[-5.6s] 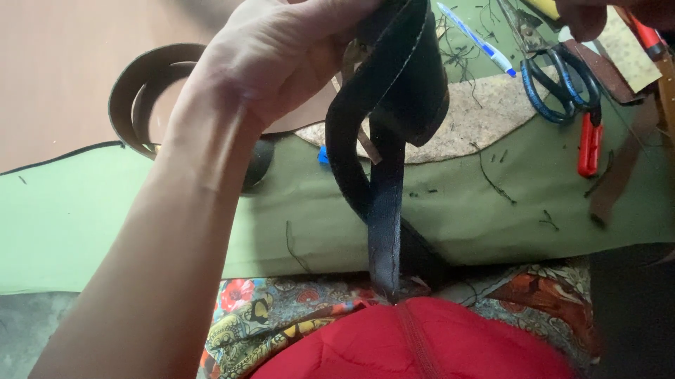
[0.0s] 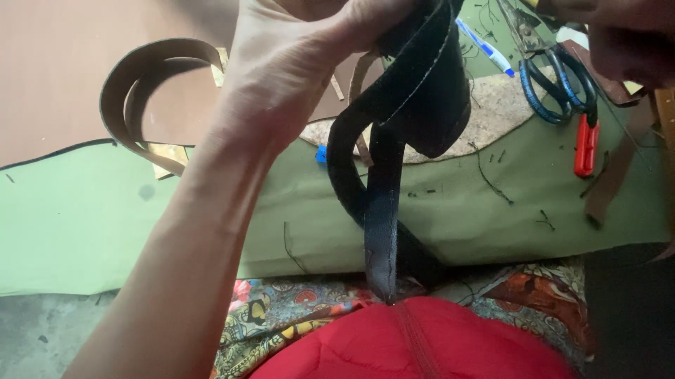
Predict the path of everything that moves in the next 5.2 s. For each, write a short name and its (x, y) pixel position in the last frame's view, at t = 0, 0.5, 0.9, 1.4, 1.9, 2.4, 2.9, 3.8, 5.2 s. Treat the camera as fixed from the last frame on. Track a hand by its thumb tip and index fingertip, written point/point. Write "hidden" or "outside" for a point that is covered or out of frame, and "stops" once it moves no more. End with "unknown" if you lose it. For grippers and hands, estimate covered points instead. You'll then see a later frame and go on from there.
awl with wooden handle: hidden (551, 21) (548, 32) (544, 57) (564, 41) (564, 28) (551, 32) (503, 38) (511, 29)
left hand: (399, 6)/outside (414, 20)/outside (400, 19)/outside (396, 21)/outside (412, 34)/(398, 7) (405, 12)/(401, 40) (393, 8)/(399, 12) (401, 6)/(396, 10) (398, 13)/(398, 24)

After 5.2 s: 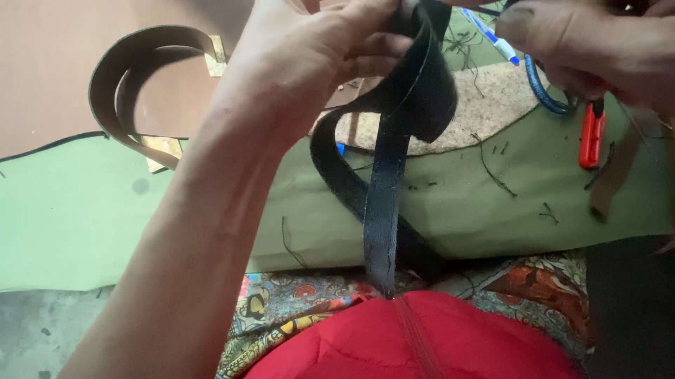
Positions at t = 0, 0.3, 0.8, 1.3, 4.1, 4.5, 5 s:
black stitched leather strap: (397, 118) (397, 119) (402, 117) (399, 116) (414, 120) (409, 119) (404, 123)
awl with wooden handle: (517, 15) (498, 23) (532, 54) (643, 12) (614, 40) (600, 85) (572, 125)
left hand: outside/(398, 9) outside/(390, 5) outside/(387, 1) outside outside/(385, 2) outside outside/(425, 4)
right hand: (497, 35)/(525, 66) (502, 11)/(555, 97) (496, 37)/(444, 2) outside/(606, 52) (561, 10)/(548, 83) (515, 40)/(523, 106) (496, 57)/(494, 113)

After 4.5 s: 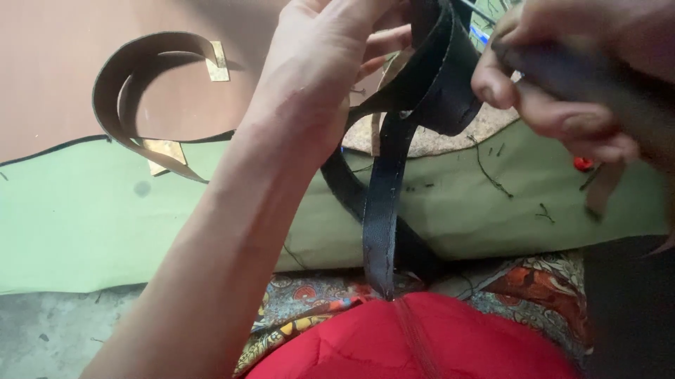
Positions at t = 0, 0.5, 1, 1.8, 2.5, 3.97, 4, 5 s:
black stitched leather strap: (401, 118) (397, 123) (400, 145) (394, 157) (388, 164) (396, 141) (396, 141) (402, 138)
awl with wooden handle: (585, 84) (557, 123) (538, 110) (510, 143) (493, 145) (520, 102) (519, 100) (530, 102)
left hand: outside outside/(414, 7) (418, 18)/(425, 28) (399, 42)/(398, 58) (381, 60)/(385, 78) (386, 16)/(407, 19) (385, 22)/(406, 21) (387, 25)/(388, 24)
right hand: (503, 42)/(512, 105) (484, 58)/(483, 113) (486, 72)/(413, 28) (437, 84)/(393, 67) (435, 100)/(386, 70) (456, 51)/(383, 26) (454, 48)/(381, 36) (453, 64)/(375, 42)

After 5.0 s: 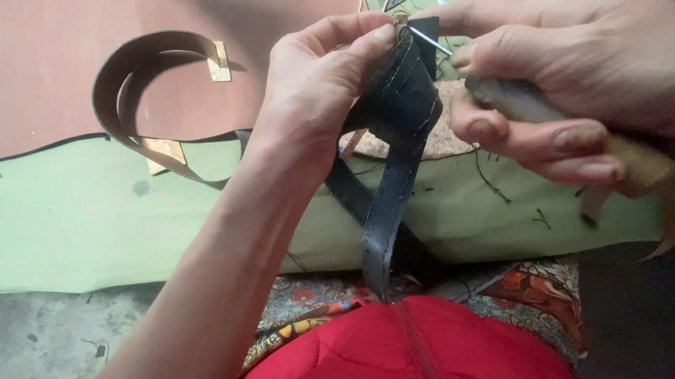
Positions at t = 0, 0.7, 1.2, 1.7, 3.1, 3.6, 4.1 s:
black stitched leather strap: (406, 142) (404, 143) (402, 143) (398, 155) stops
awl with wooden handle: (536, 109) (536, 94) (541, 91) (544, 91) (530, 89) hidden hidden
left hand: (394, 30)/(394, 29) (401, 22)/(410, 15) (402, 25)/(404, 15) (400, 34)/(409, 28) (390, 33)/(396, 24) (393, 31)/(402, 19) (400, 26)/(404, 37)
right hand: (460, 70)/(382, 46) (447, 46)/(493, 119) (459, 55)/(503, 119) (493, 85)/(402, 70) (457, 66)/(392, 49) unknown

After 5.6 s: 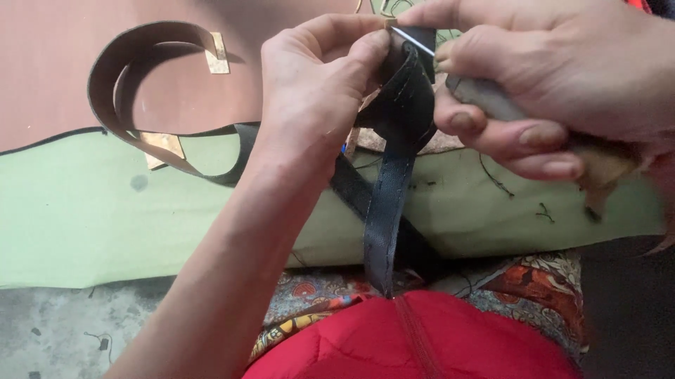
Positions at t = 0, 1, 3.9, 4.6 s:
black stitched leather strap: (401, 145) (401, 145) (363, 246) (386, 145)
awl with wooden handle: (508, 109) (529, 88) (536, 106) (522, 113)
left hand: (388, 35)/(394, 34) (385, 29)/(401, 31) (446, 7)/(422, 11) outside/(373, 28)
right hand: (463, 70)/(382, 37) (443, 57)/(486, 95) outside/(504, 2) (444, 9)/(478, 30)

